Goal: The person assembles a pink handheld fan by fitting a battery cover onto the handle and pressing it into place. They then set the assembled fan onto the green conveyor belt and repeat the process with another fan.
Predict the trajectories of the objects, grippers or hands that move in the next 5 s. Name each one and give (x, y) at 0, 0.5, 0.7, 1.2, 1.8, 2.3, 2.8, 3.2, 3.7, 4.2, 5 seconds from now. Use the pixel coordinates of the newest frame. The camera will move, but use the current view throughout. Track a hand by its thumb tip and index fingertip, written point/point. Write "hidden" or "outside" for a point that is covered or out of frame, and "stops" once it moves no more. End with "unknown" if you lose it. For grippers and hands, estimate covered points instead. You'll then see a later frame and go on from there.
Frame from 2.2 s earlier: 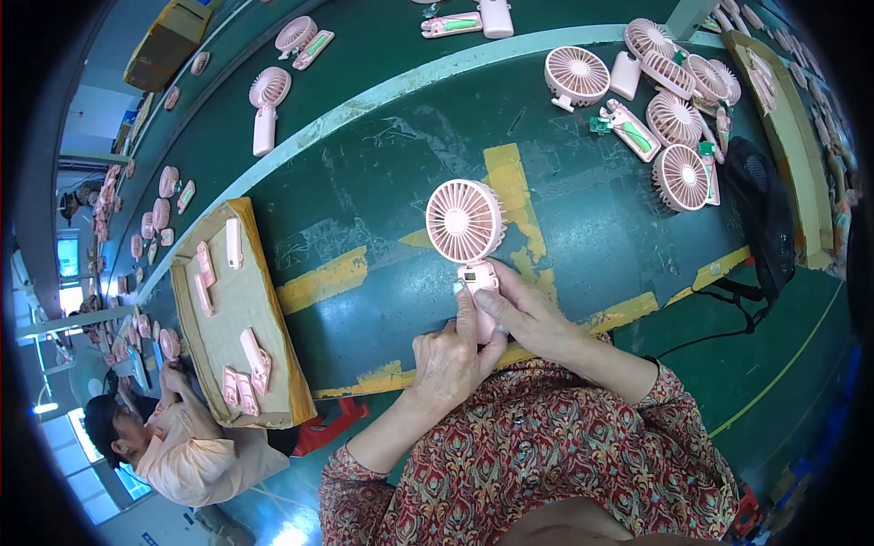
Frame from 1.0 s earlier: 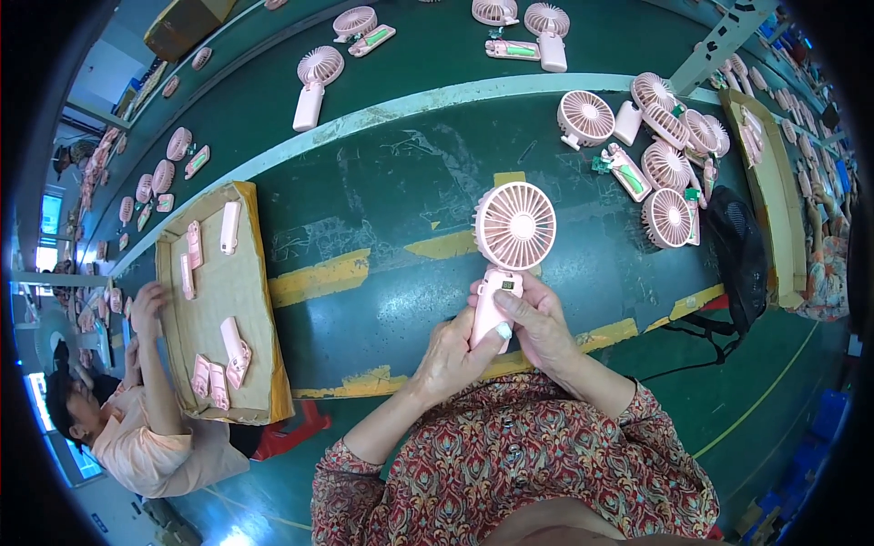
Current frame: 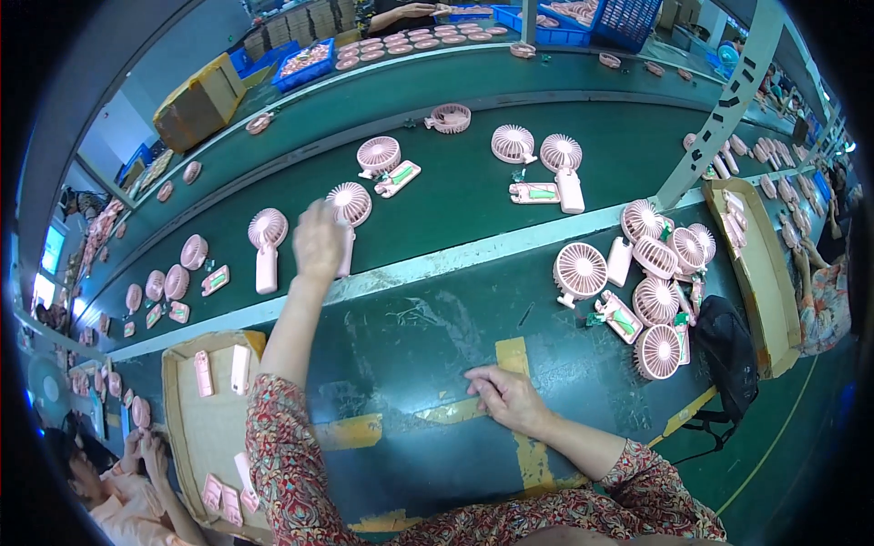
pink handheld fan: (385, 162) (401, 185) (445, 256) (445, 419) (433, 445) (446, 467) (478, 453) (485, 445) (489, 422) stops
left hand: (336, 228)/(327, 205) (402, 201)/(401, 191) (428, 282)/(428, 270) (456, 454)/(457, 436) (414, 451)/(394, 395) (422, 473)/(402, 417) (457, 431)/(436, 384) (462, 425)/(443, 389) (492, 445)/(494, 435) (485, 445)/(485, 431) (478, 446)/(481, 442)
right hand: (478, 384)/(469, 376) (470, 387)/(462, 378) (479, 377)/(473, 364) (478, 441)/(473, 432) (489, 448)/(499, 432) (491, 453)/(487, 457) (495, 467)/(484, 465) (497, 453)/(487, 457) (494, 429)/(482, 435) (491, 426)/(482, 429) (514, 409)/(488, 424)

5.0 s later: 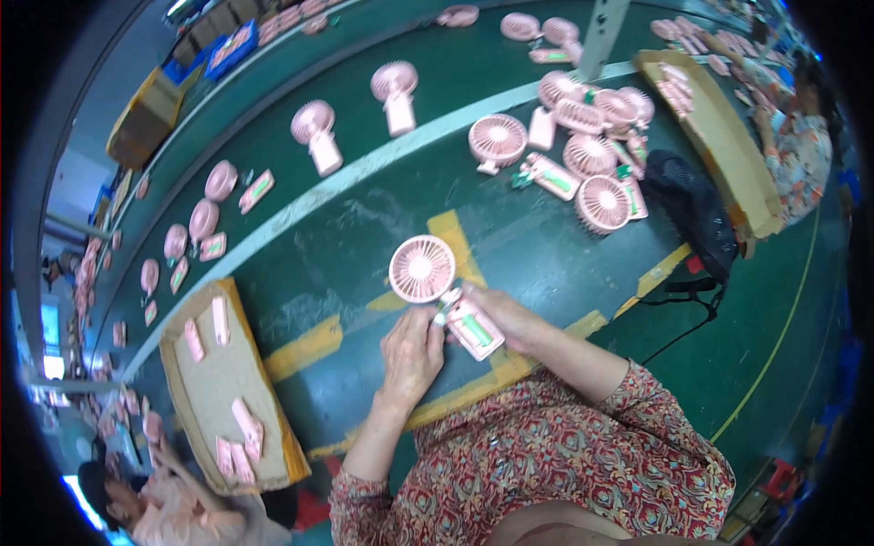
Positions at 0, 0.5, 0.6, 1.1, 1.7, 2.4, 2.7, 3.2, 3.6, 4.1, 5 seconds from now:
pink battery cover: (244, 418) (244, 418) (244, 418) (244, 418) (244, 418) (244, 418) (244, 418) (246, 416) (199, 381) (394, 339) (443, 343)
left hand: (434, 324)/(434, 318) (434, 329)/(433, 324) (435, 329)/(434, 324) (439, 331)/(436, 323) (446, 341)/(451, 313) (449, 334)/(455, 302) (398, 342)/(384, 305) (245, 410)/(234, 412) (214, 378)/(212, 377) (396, 367)/(360, 336) (456, 365)/(414, 333)
right hand: (465, 283)/(446, 305) (462, 295)/(447, 310) (461, 297)/(446, 312) (460, 300)/(446, 315) (458, 323)/(443, 317) (461, 312)/(449, 316) (455, 305)/(441, 312) (472, 299)/(458, 307) (461, 307)/(446, 312) (459, 311)/(442, 316) (457, 331)/(436, 316)

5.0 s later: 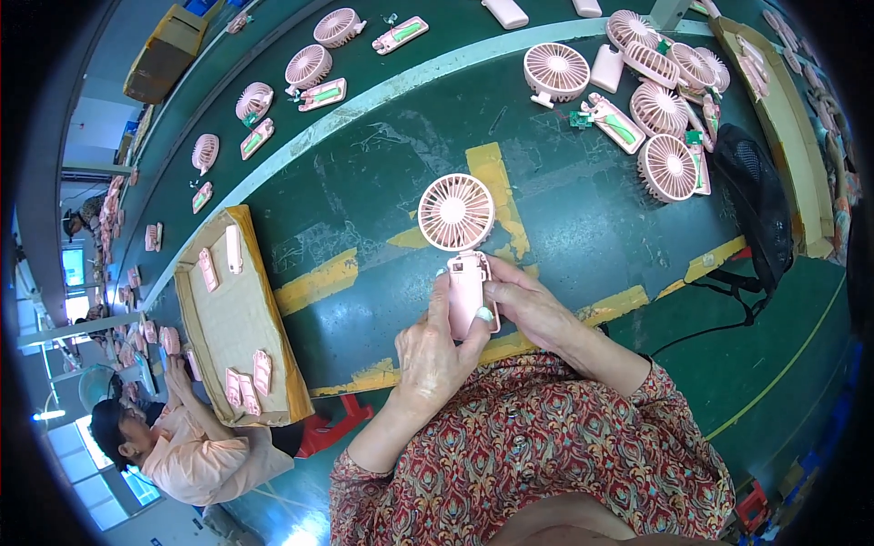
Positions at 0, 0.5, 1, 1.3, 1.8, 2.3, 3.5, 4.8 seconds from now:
pink handheld fan: (463, 244) (455, 249) (450, 262) (452, 254) (462, 254) (252, 184) (248, 81) (248, 81)
pink handheld fan: (254, 113) (254, 113) (254, 113) (254, 113) (254, 113) (254, 113) (336, 89) (452, 289)
pink battery cover: (467, 295) (469, 295) (473, 300) (467, 294) (469, 300) (288, 202) (236, 113) (236, 113)
left hand: (479, 321)/(437, 278) (486, 326)/(443, 285) (496, 329)/(453, 284) (487, 302)/(485, 302) (492, 313)/(487, 302) (322, 212)/(305, 193) (347, 113)/(357, 123) (434, 306)/(429, 259)
right hand: (485, 282)/(464, 260) (484, 308)/(456, 266) (476, 286)/(464, 266) (487, 269)/(467, 248) (486, 275)/(472, 251) (473, 194)/(465, 189) (469, 193)/(462, 189) (537, 257)/(525, 262)

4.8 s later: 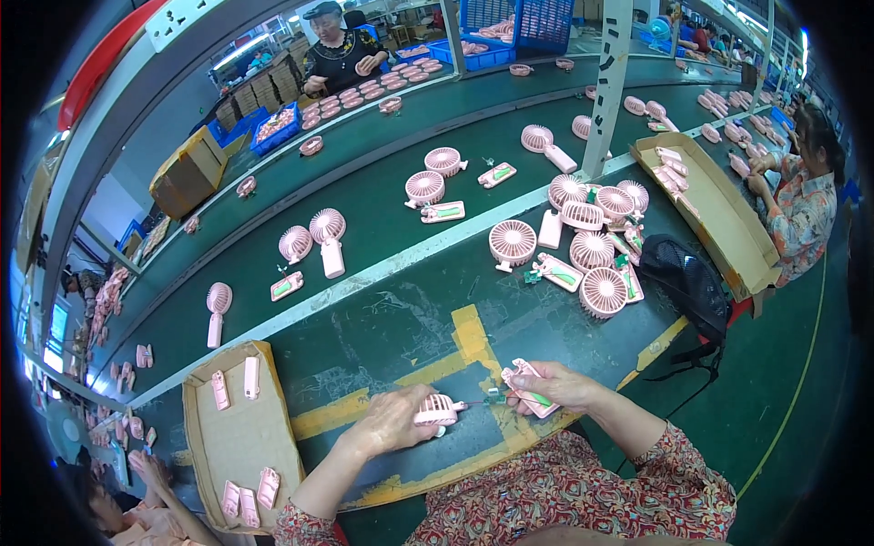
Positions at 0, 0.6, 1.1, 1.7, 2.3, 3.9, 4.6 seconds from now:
pink handheld fan: (451, 408) (450, 385) (445, 390) (452, 371) stops
left hand: (437, 425)/(431, 391) (440, 368)/(430, 336) (447, 373)/(441, 345) (473, 404)/(467, 385) (460, 398)/(458, 383) (451, 398)/(451, 393) (453, 399)/(452, 395)
right hand: (512, 379)/(505, 388) (479, 405)/(473, 407) (469, 408)/(469, 420) (471, 385)/(461, 397) (464, 388)/(458, 395) (477, 368)/(463, 386) (475, 376)/(462, 388)

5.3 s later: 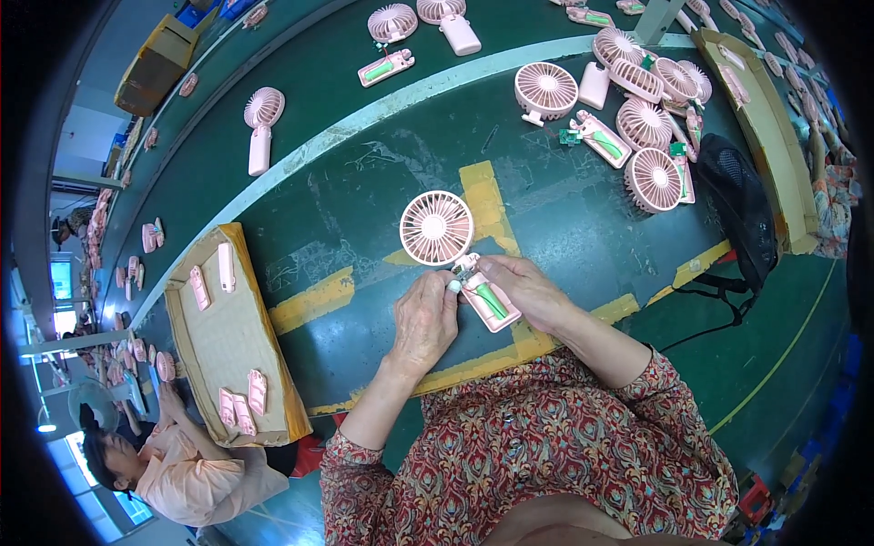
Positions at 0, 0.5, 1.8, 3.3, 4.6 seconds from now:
pink handheld fan: (453, 253) (453, 254) (453, 254) (475, 237) (462, 246)
pink battery cover: (225, 266) (225, 266) (225, 266) (225, 266) (420, 303)
left hand: (453, 290)/(449, 282) (452, 292)/(451, 284) (466, 303)/(475, 281) (225, 294)/(211, 284) (432, 352)/(426, 337)
right hand: (482, 260)/(462, 271) (481, 261)/(463, 272) (478, 285)/(460, 274) (494, 252)/(477, 258) (478, 260)/(461, 264)

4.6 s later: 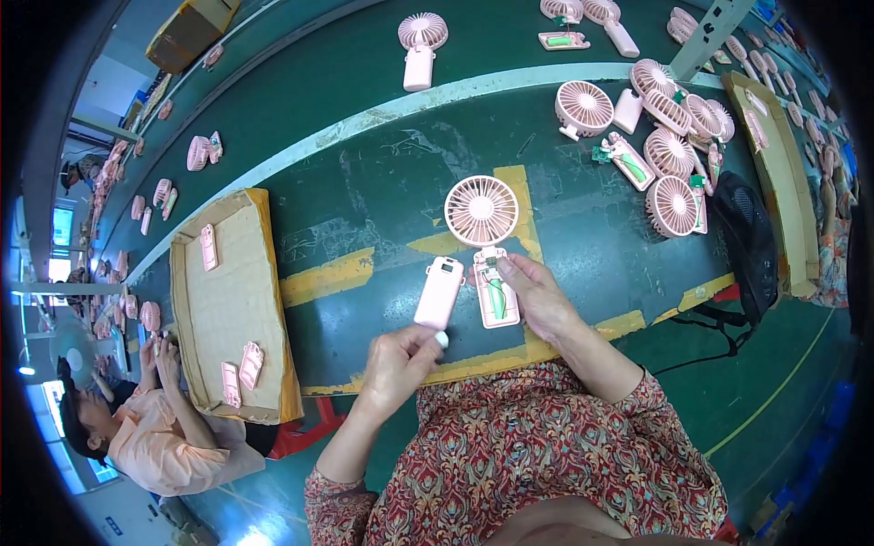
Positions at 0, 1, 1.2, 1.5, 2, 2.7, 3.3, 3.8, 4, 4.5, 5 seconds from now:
pink handheld fan: (486, 243) (487, 242) (486, 242) (483, 245) (482, 251) (486, 257) (510, 262) (489, 236) (448, 163) (356, 45) (356, 45)
pink battery cover: (438, 292) (484, 290) (484, 289) (484, 291) (487, 296) (488, 300) (498, 311) (479, 285) (418, 189) (351, 70) (351, 70)
pink handheld fan: (203, 152) (203, 152) (203, 152) (203, 152) (203, 152) (203, 152) (203, 152) (203, 152) (203, 152) (203, 152) (287, 95)
left hand: (443, 343)/(437, 328) (490, 320)/(453, 278) (494, 319)/(454, 276) (495, 321)/(454, 283) (495, 331)/(460, 287) (499, 338)/(469, 290) (500, 333)/(492, 320) (482, 303)/(491, 300) (411, 202)/(416, 190) (342, 83)/(329, 63) (294, 105)/(292, 97)
right hand: (501, 258)/(482, 260) (500, 292)/(473, 262) (499, 296)/(471, 263) (499, 303)/(468, 264) (496, 310)/(471, 270) (487, 289)/(474, 273) (502, 300)/(487, 270) (491, 264)/(478, 252) (510, 210)/(499, 205) stops

